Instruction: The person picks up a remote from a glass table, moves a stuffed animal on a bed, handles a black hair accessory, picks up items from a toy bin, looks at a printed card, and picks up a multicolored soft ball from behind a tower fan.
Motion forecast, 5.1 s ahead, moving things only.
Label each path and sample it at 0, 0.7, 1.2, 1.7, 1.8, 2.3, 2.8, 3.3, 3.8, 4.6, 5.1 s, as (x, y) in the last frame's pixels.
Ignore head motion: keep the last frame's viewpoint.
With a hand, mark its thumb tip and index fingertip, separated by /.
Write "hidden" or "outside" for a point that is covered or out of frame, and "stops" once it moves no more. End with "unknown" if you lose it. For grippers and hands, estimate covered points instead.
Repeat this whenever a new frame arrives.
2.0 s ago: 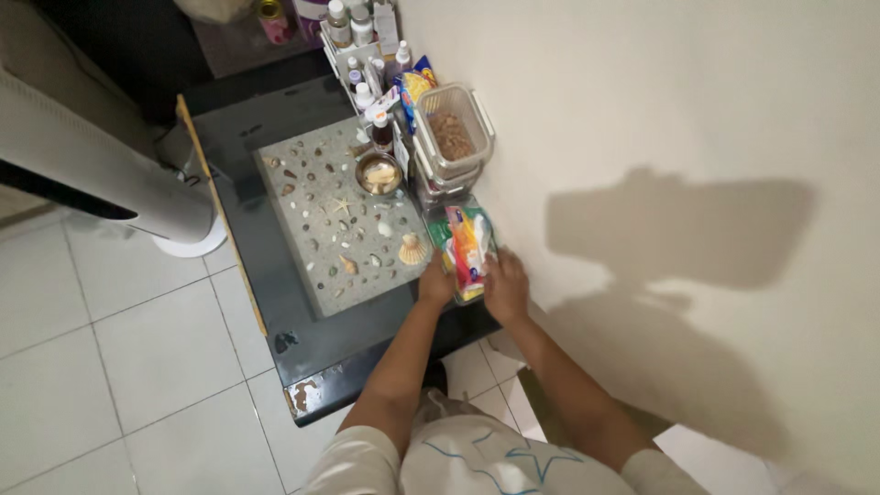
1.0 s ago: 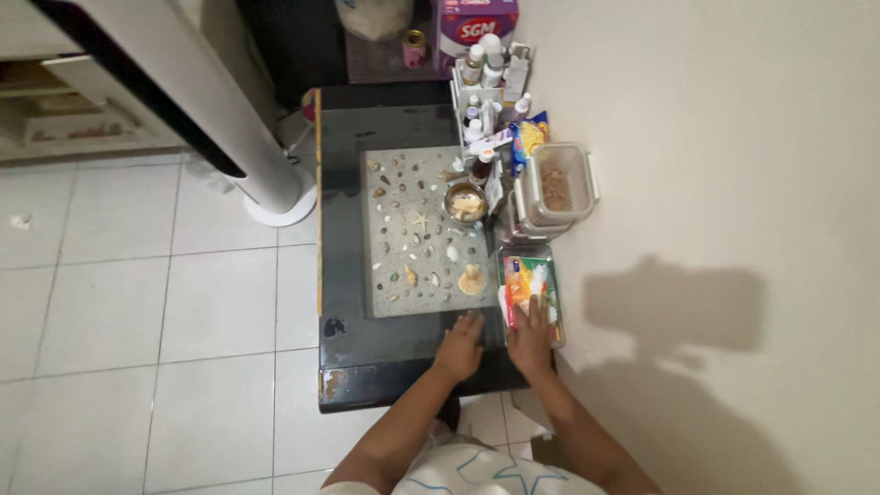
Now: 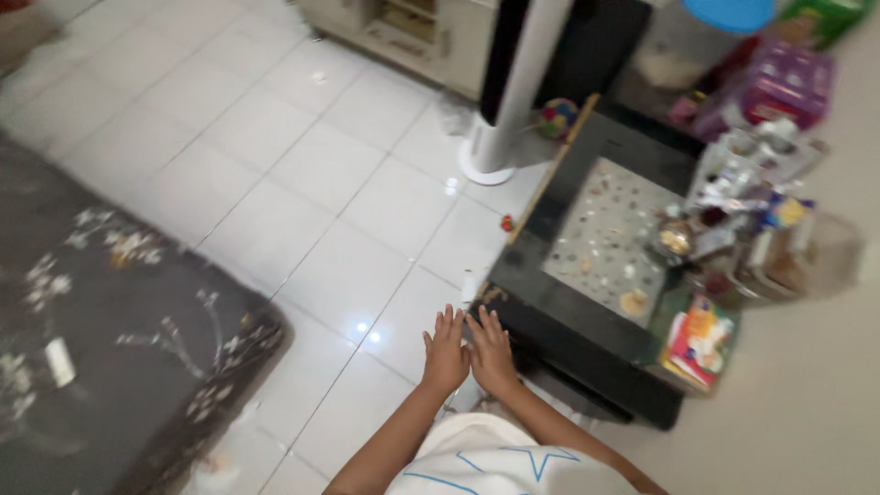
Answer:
white remote: (59, 362) (59, 362) (59, 362) (59, 362) (59, 362) (59, 362) (59, 362) (59, 362) (64, 361) (62, 364) (34, 314)
left hand: (463, 349)/(458, 311) (358, 361)/(324, 341) (313, 390)/(270, 391) (174, 445)/(125, 449) (145, 457)/(94, 463) (63, 440)/(16, 450) (22, 413)/outside (57, 420)/(26, 432) (90, 428)/(60, 437) (69, 379)/(40, 375) (24, 334)/(13, 325)
right hand: (471, 347)/(469, 316) (364, 352)/(346, 326) (313, 376)/(283, 362) (177, 421)/(139, 407) (147, 432)/(108, 418) (74, 410)/(35, 398) (36, 373)/outside (58, 370)/(23, 385) (58, 375)/(43, 378) (42, 375)/(39, 353) (3, 326)/(17, 311)

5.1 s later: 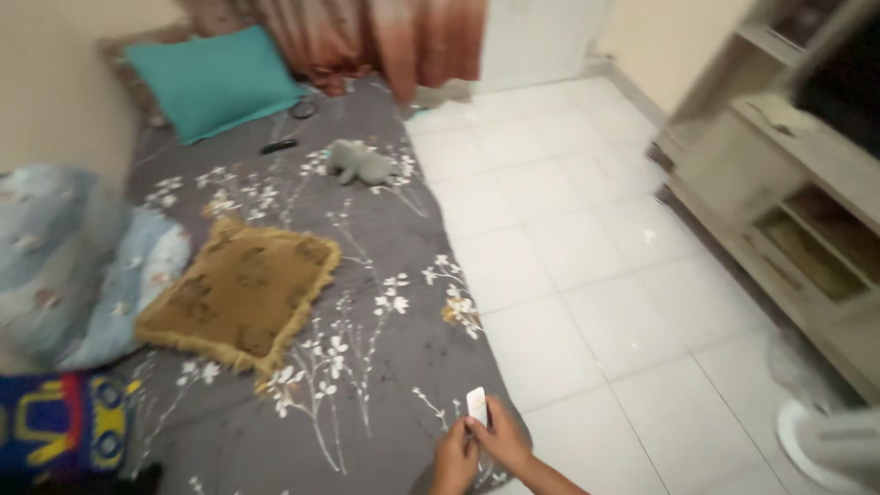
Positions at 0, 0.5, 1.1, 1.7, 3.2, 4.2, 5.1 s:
white remote: (477, 410) (671, 446) (835, 476) (872, 348) outside outside outside
left hand: (474, 435)/(469, 418) (659, 467)/(655, 446) (821, 478)/(808, 467) (864, 351)/(847, 349) outside outside outside
right hand: (470, 420)/(478, 406) (672, 467)/(665, 455) (821, 492)/(813, 479) (855, 362)/(846, 361) outside outside outside

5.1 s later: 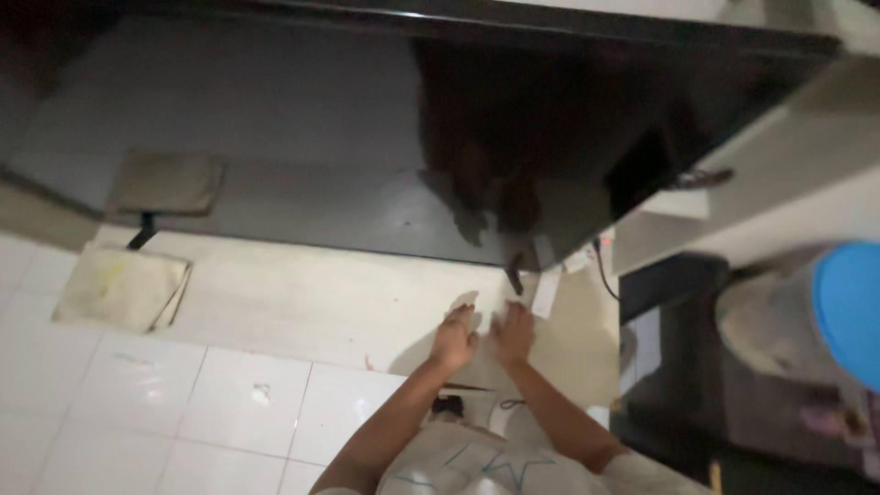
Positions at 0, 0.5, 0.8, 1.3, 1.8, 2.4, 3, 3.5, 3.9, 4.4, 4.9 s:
left hand: (474, 333)/(470, 304) (384, 383)/(365, 349) (309, 434)/(277, 408) outside outside outside outside outside outside outside outside
right hand: (494, 320)/(509, 302) (395, 367)/(382, 338) (315, 415)/(291, 389) outside outside outside outside outside outside outside outside

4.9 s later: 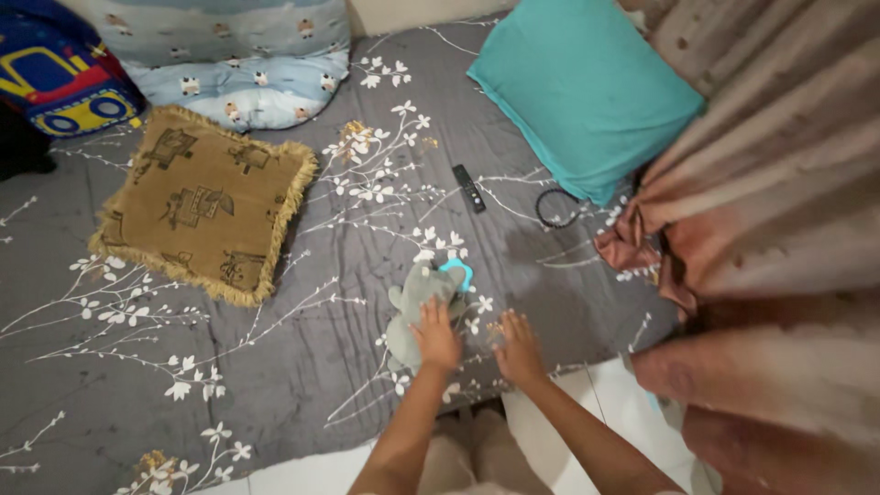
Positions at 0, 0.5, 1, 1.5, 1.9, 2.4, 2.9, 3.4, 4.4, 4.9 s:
black remote: (469, 188) (469, 188) (467, 187) (469, 230) (471, 280) (442, 325) (392, 396) outside outside outside
left hand: (455, 337)/(441, 303) (447, 300)/(427, 272) (427, 278)/(416, 260) (424, 276)/(415, 256) (442, 306)/(419, 272) (459, 341)/(454, 337) (423, 424)/(406, 415) outside outside outside
right hand: (498, 349)/(507, 316) (484, 262)/(493, 240) (465, 212)/(482, 195) (465, 250)/(474, 249) (476, 296)/(480, 295) (457, 347)/(458, 327) (437, 416)/(423, 398) outside outside outside

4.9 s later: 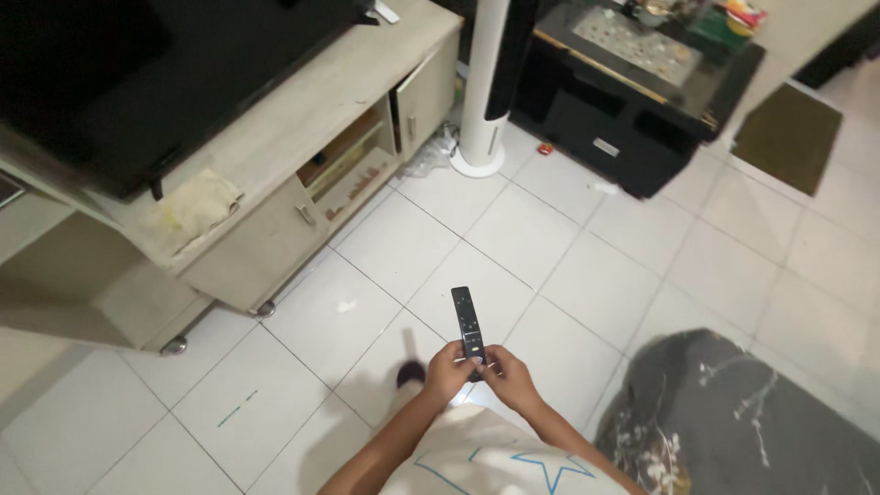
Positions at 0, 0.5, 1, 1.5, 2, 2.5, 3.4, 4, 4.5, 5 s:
black remote: (469, 330) (447, 197) (452, 118) (453, 45) (418, 19) (411, 8) (396, 11) stops
left hand: (476, 359)/(471, 347) (455, 230)/(452, 224) (459, 147)/(459, 146) (461, 74)/(460, 74) (416, 51)/(408, 50) (401, 23)/(388, 15) (401, 21)/(387, 12) (416, 26)/(405, 15) (423, 43)/(417, 28) (443, 72)/(445, 58)
right hand: (477, 365)/(480, 355) (456, 229)/(459, 221) (461, 153)/(461, 150) (465, 77)/(463, 75) (430, 48)/(434, 46) (421, 32)/(421, 30) (410, 32)/(409, 31) (426, 25)/(429, 10) (430, 26)/(437, 7) (450, 54)/(467, 39)

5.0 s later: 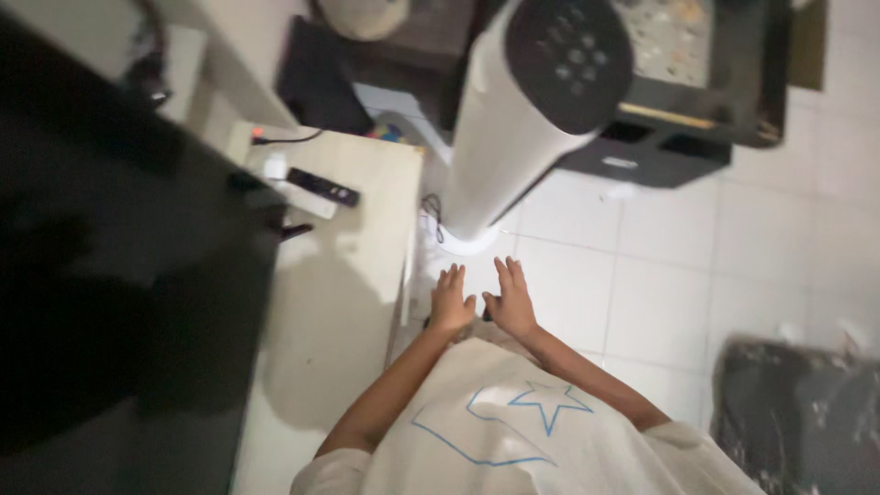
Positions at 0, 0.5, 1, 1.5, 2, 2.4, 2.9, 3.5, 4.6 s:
left hand: (473, 302)/(461, 270) (589, 327)/(589, 290) (709, 387)/(724, 351) (784, 442)/(817, 425) outside outside outside outside outside
right hand: (486, 296)/(499, 261) (595, 337)/(628, 306) (723, 410)/(777, 406) (803, 467)/outside outside outside outside outside outside

